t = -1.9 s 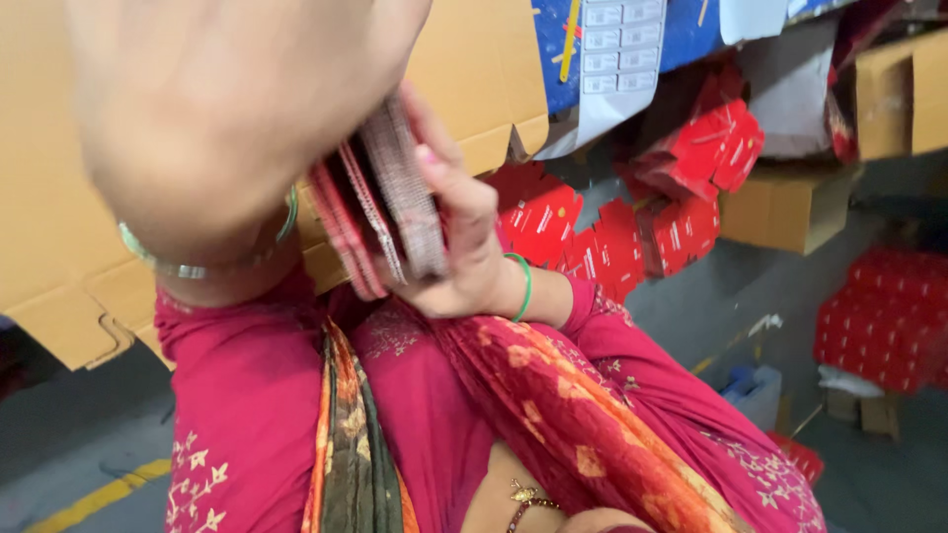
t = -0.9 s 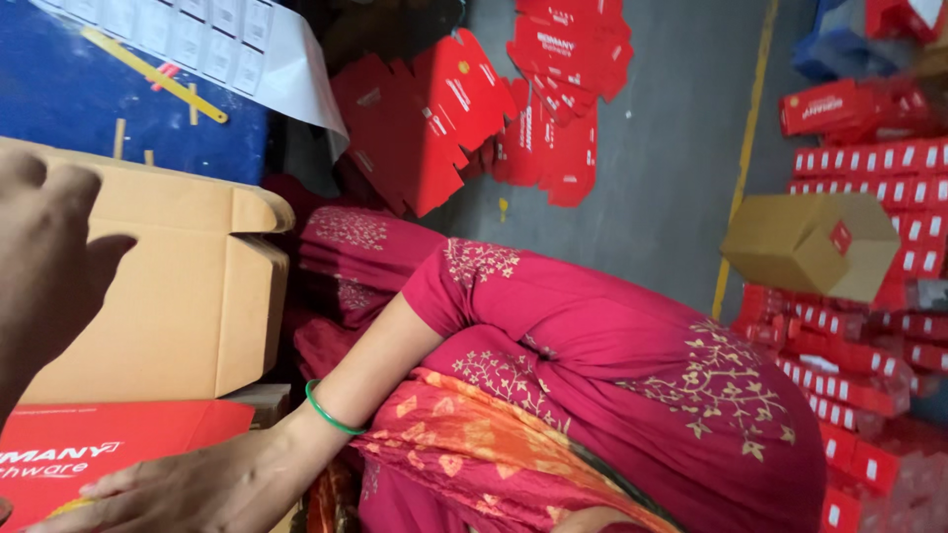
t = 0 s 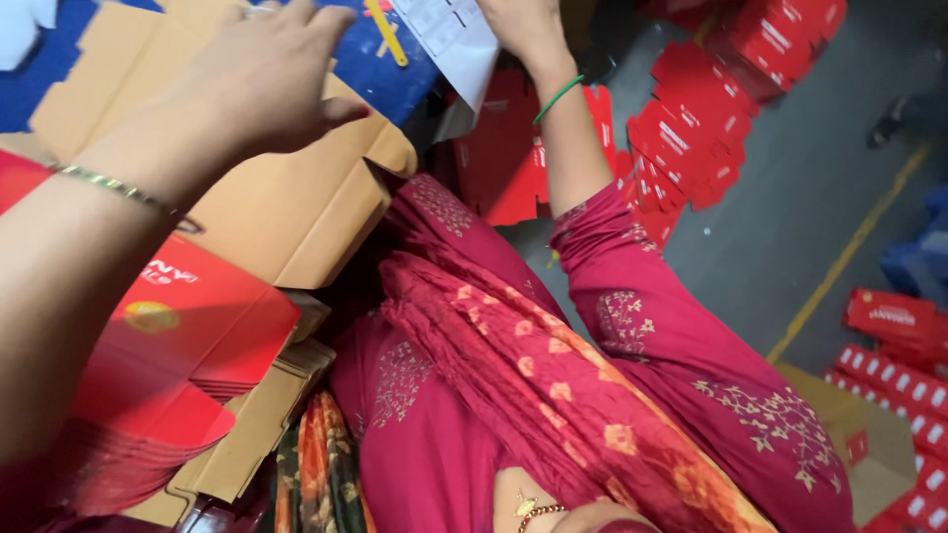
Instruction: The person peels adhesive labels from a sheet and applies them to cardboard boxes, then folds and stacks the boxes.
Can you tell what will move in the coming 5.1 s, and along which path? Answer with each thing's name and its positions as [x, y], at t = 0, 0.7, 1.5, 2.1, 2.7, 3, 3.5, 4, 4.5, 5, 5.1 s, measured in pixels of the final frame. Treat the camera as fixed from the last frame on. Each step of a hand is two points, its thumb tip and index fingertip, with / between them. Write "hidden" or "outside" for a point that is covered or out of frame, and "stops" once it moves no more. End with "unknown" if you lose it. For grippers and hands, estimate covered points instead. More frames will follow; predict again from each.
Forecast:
white sheet of adhesive labels: hidden [393, 34] [387, 68] [380, 73] [375, 63] [373, 62] [363, 71] [386, 72] [368, 65] [375, 72] [373, 75]
left hand: [361, 109]/[338, 9] outside/[357, 17] [410, 109]/[404, 8] [377, 57]/[383, 19] [362, 46]/[362, 42] [363, 31]/[362, 30] [361, 39]/[359, 32] [355, 40]/[349, 43] [367, 70]/[382, 11] [360, 71]/[381, 24] [359, 66]/[381, 25]

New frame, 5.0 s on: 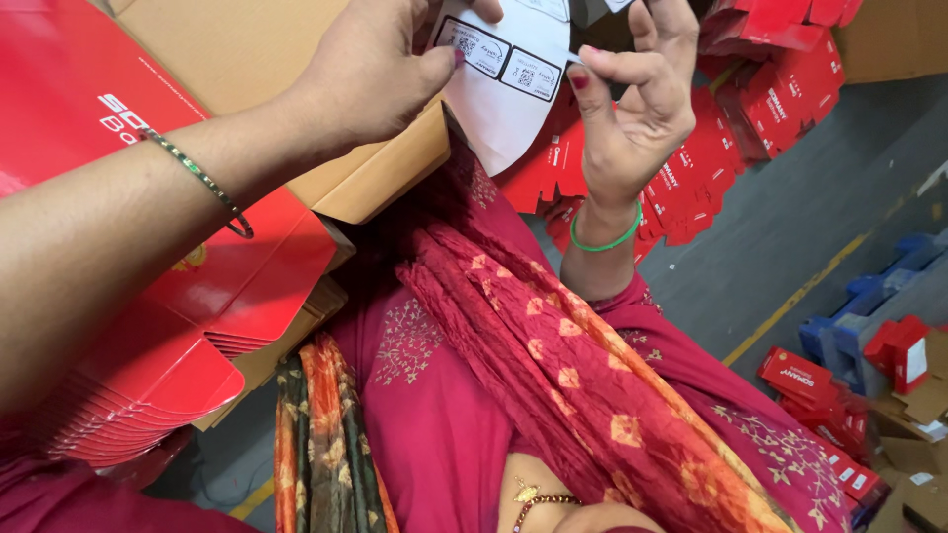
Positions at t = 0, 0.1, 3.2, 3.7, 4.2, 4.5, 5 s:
stack of flat red cardboard boxes: [156, 293] [156, 293] hidden [66, 452] [6, 443] [76, 425] [0, 283]
white sheet of adhesive labels: [507, 71] [506, 73] outside stops
white QR code label: hidden hidden hidden hidden hidden [310, 145] [234, 197]
white QR code label: hidden hidden hidden hidden hidden [395, 47] [349, 69]
white QR code label: hidden hidden hidden hidden outside [542, 63] [535, 108]
right hand: [576, 69]/[596, 53] [576, 72]/[657, 24] [307, 30]/[272, 8] [417, 56]/outside [460, 88]/[530, 1] [349, 198]/[545, 97] [319, 258]/[533, 164]

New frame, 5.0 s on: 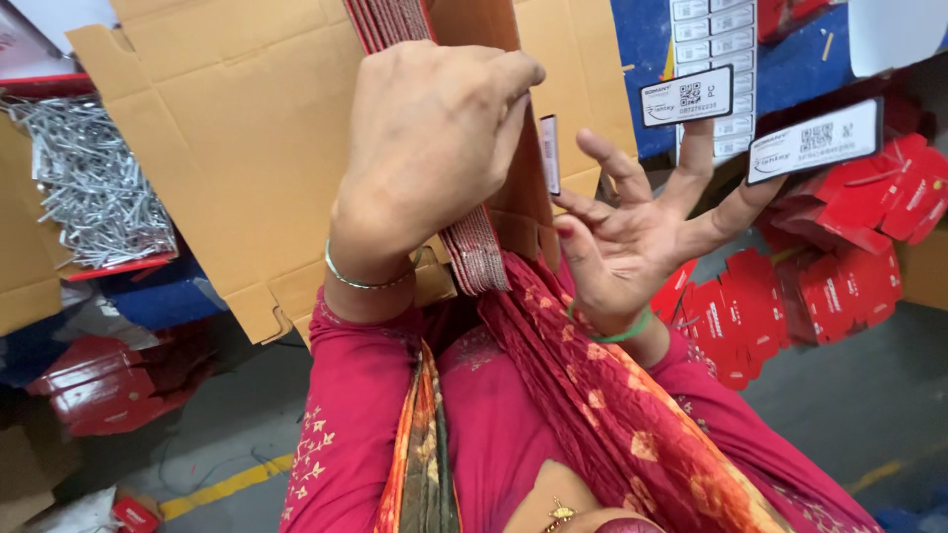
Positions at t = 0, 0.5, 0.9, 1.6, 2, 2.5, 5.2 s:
stack of flat red cardboard boxes: [441, 141] [450, 153] [428, 122] [455, 109] [462, 116] [466, 103] [476, 213]
white QR code label: [550, 154] [604, 138] [655, 149] [624, 117] [593, 123] [601, 114] hidden
white QR code label: [687, 96] [732, 74] [736, 99] [758, 42] [704, 36] [687, 30] hidden
white QR code label: [813, 141] [878, 102] [890, 93] [939, 73] [840, 73] [818, 12] hidden
left hand: [526, 92]/[529, 84] [540, 92]/[513, 93] [530, 74]/[500, 80] [582, 156]/[566, 46] [563, 142]/[566, 121] [564, 129]/[560, 123] [507, 57]/[488, 60]
right hand: [579, 213]/[779, 185] [623, 172]/[811, 174] [661, 170]/[848, 150] [665, 125]/[865, 130] [608, 125]/[837, 106] [622, 119]/[820, 68] [562, 89]/[607, 48]

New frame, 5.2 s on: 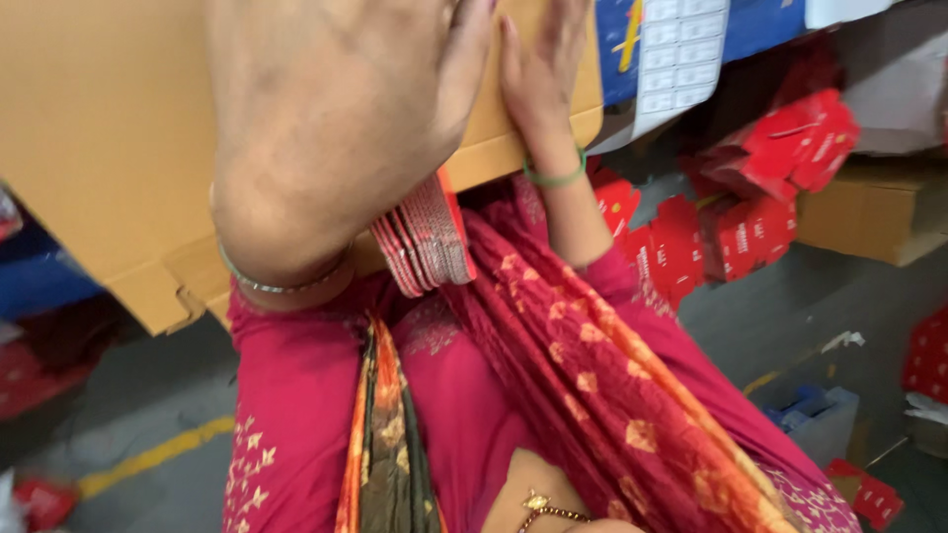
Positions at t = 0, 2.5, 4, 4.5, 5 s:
stack of flat red cardboard boxes: [419, 230] [427, 229] [429, 260] [428, 184] [432, 184]
left hand: [459, 10]/[432, 12] [408, 46]/[385, 41] [435, 48]/[428, 47] [414, 53]/[416, 49] [416, 59]/[416, 65]
right hand: [509, 28]/outside [546, 94]/[635, 53] unknown

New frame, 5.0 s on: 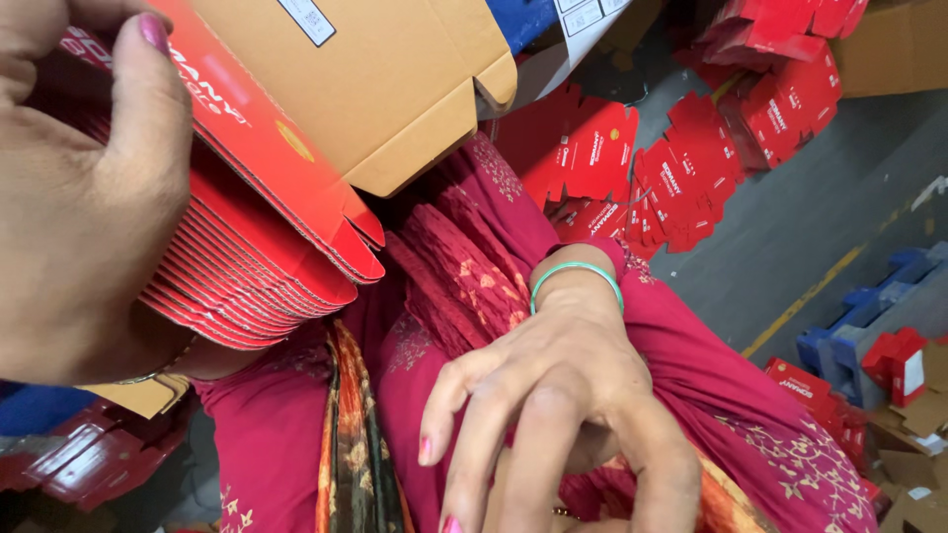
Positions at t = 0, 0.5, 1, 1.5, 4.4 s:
stack of flat red cardboard boxes: [244, 200] [230, 220] [241, 220] [250, 219] [74, 42]
white sheet of adhesive labels: [590, 21] [590, 21] [590, 21] [590, 21] outside
left hand: [135, 68]/[151, 73] [84, 19]/[82, 36] unknown
right hand: [575, 514]/outside [468, 165]/[473, 126] [476, 64]/[502, 6] [300, 225]/[271, 169] outside

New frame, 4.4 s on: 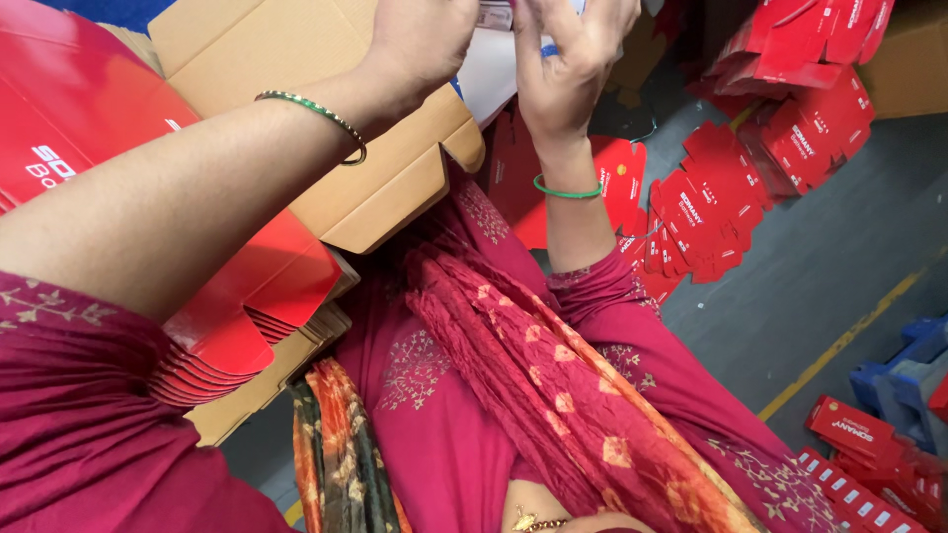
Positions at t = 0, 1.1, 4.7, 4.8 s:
stack of flat red cardboard boxes: [133, 163] [133, 163] [309, 295] [306, 295]
white sheet of adhesive labels: [496, 44] [522, 26] [317, 137] [317, 137]
left hand: [471, 8]/[468, 8] [501, 0]/[486, 11] [176, 236]/[174, 235] [171, 237]/[172, 237]
right hand: [512, 1]/outside [580, 14]/outside [382, 83]/[302, 68] [381, 80]/[308, 56]

